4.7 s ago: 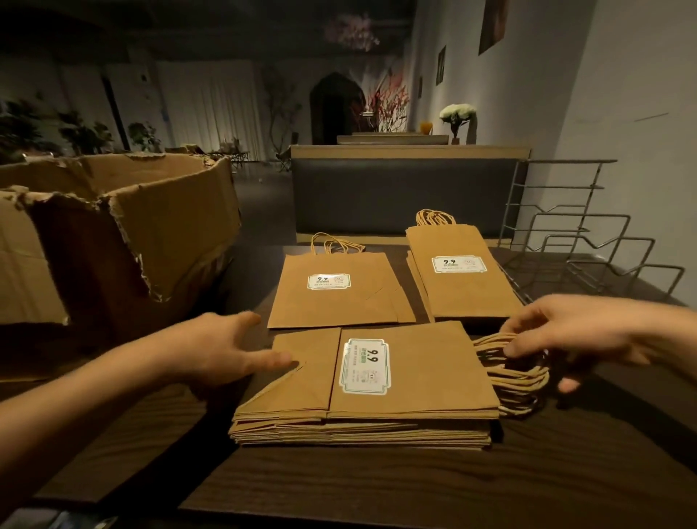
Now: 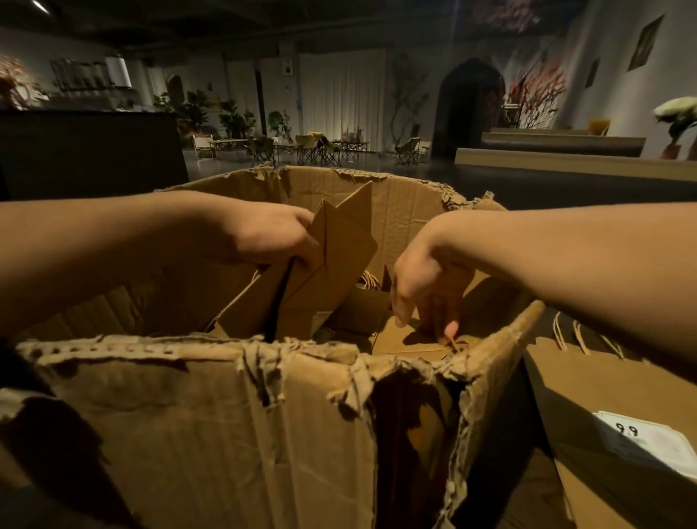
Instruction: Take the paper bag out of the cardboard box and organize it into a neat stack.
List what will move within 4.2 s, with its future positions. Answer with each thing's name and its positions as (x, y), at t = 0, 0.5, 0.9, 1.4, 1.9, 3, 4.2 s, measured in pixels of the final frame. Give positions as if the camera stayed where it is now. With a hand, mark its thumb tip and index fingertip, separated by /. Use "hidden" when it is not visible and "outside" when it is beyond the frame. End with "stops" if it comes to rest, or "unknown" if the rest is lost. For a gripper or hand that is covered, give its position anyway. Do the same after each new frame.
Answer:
bunch of brown paper bags with labels: (310, 267) (305, 259) (315, 249) (242, 55) hidden outside outside
left hand: (340, 294)/(323, 262) (327, 226)/(332, 221) (321, 247)/(341, 228) outside unknown

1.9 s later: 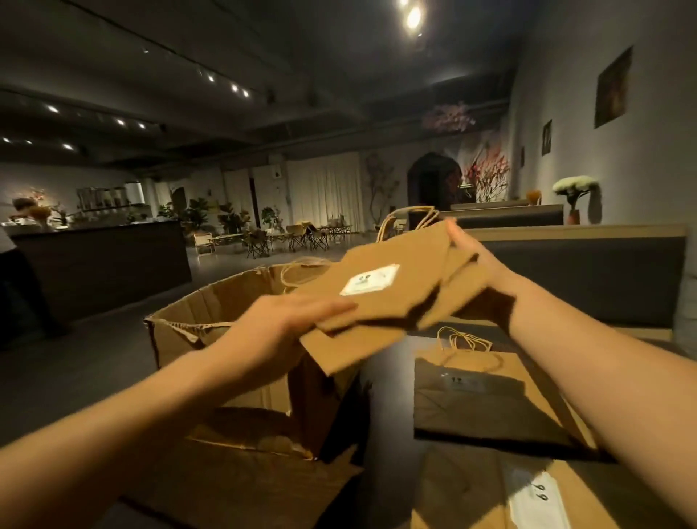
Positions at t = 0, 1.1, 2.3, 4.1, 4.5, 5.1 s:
bunch of brown paper bags with labels: (381, 292) (500, 318) (519, 346) (500, 315) (510, 313) (524, 305)
left hand: (326, 333)/(359, 299) (438, 323)/(442, 318) (450, 334)/(453, 328) (439, 311)/(440, 293) (434, 300)/(449, 297) (430, 298)/(442, 291)
right hand: (425, 223)/(402, 252) (556, 314)/(560, 306) (607, 304)/(586, 303) (560, 303)/(556, 305) (569, 315)/(566, 304) (610, 296)/(605, 277)

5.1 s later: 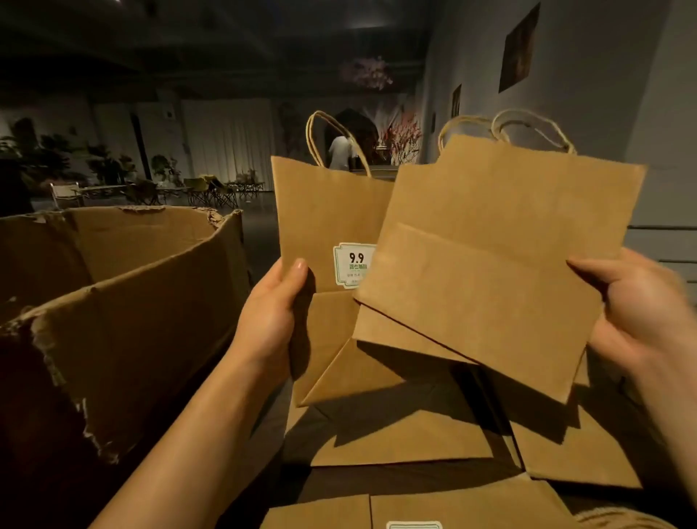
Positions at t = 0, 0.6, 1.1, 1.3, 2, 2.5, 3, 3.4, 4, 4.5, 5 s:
bunch of brown paper bags with labels: (446, 267) (415, 224) (398, 257) (398, 284) (374, 319) (366, 389) (358, 390) (351, 298) (366, 315) (364, 382) (368, 390)
thin stack of brown paper bags: (387, 429) (387, 429) (387, 429) (387, 429) (387, 429) (387, 429) (344, 483) (341, 324) (358, 324) (362, 397) (367, 403)
left hand: (307, 259)/(326, 248) (437, 284)/(426, 243) (319, 272)/(312, 250) (336, 299)/(328, 276) (337, 336)/(321, 323) (315, 356)/(295, 343) (309, 362)/(302, 358) (321, 298)/(299, 283) (340, 356)/(322, 326) (342, 374)/(303, 336) (214, 230)/(212, 202)
right hand: (562, 253)/(554, 224) (385, 322)/(377, 246) (463, 272)/(504, 217) (461, 281)/(471, 252) (448, 320)/(464, 271) (386, 361)/(396, 346) (408, 380)/(416, 370) (423, 291)/(428, 273) (408, 322)/(416, 306) (388, 388)/(409, 358) (225, 226)/(233, 200)

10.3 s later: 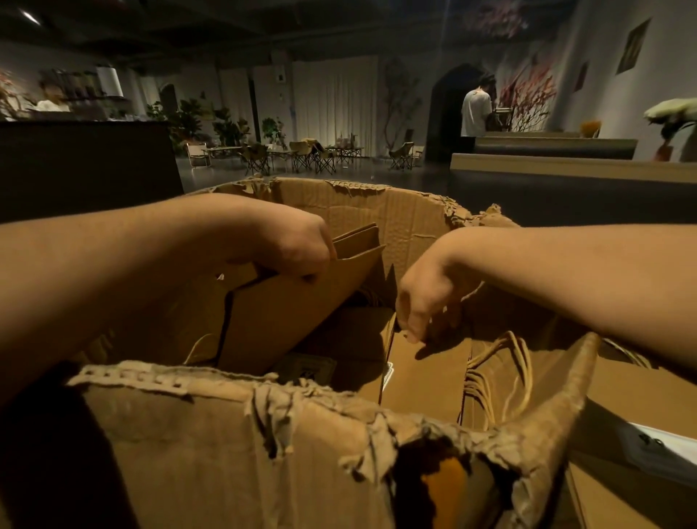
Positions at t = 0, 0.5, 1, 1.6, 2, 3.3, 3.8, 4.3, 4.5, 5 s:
bunch of brown paper bags with labels: hidden (311, 311) (292, 229) (403, 150) outside outside outside outside outside outside
right hand: (412, 334)/(410, 327) (376, 244)/(367, 253) (375, 118)/(372, 135) (538, 30)/(524, 66) outside outside outside outside outside outside

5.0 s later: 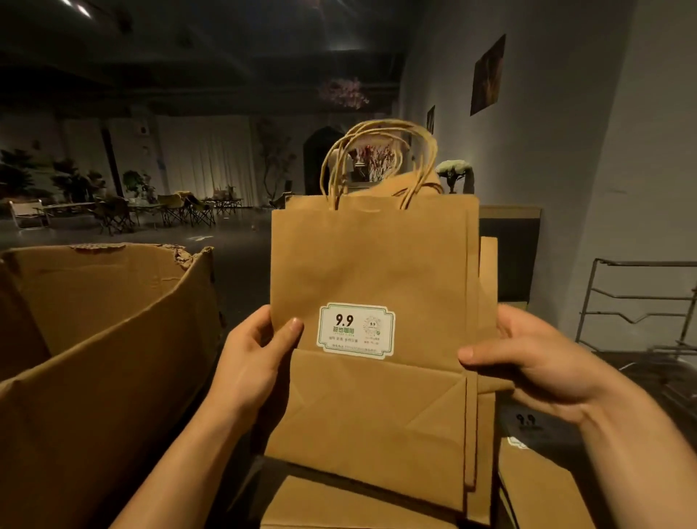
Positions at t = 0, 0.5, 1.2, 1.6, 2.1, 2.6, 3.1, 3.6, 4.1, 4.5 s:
bunch of brown paper bags with labels: (376, 344) (383, 337) (399, 360) (390, 325) (395, 333) (395, 340) (365, 344) (367, 322) (357, 321) (345, 343)
left hand: (298, 319)/(305, 307) (262, 315)/(284, 312) (326, 344)/(334, 355) (280, 331)/(287, 331) (296, 330)/(309, 328) (279, 327)/(286, 319) (315, 307)/(322, 295) (302, 303)/(304, 280) (274, 303)/(280, 303) (301, 380)/(287, 337)
right hand: (454, 355)/(435, 315) (488, 314)/(471, 291) (472, 283)/(454, 281) (520, 266)/(500, 258) (493, 278)/(475, 269) (541, 261)/(515, 259) (357, 356)/(342, 308) (382, 335)/(376, 265) (416, 325)/(432, 298) (387, 335)/(397, 306)

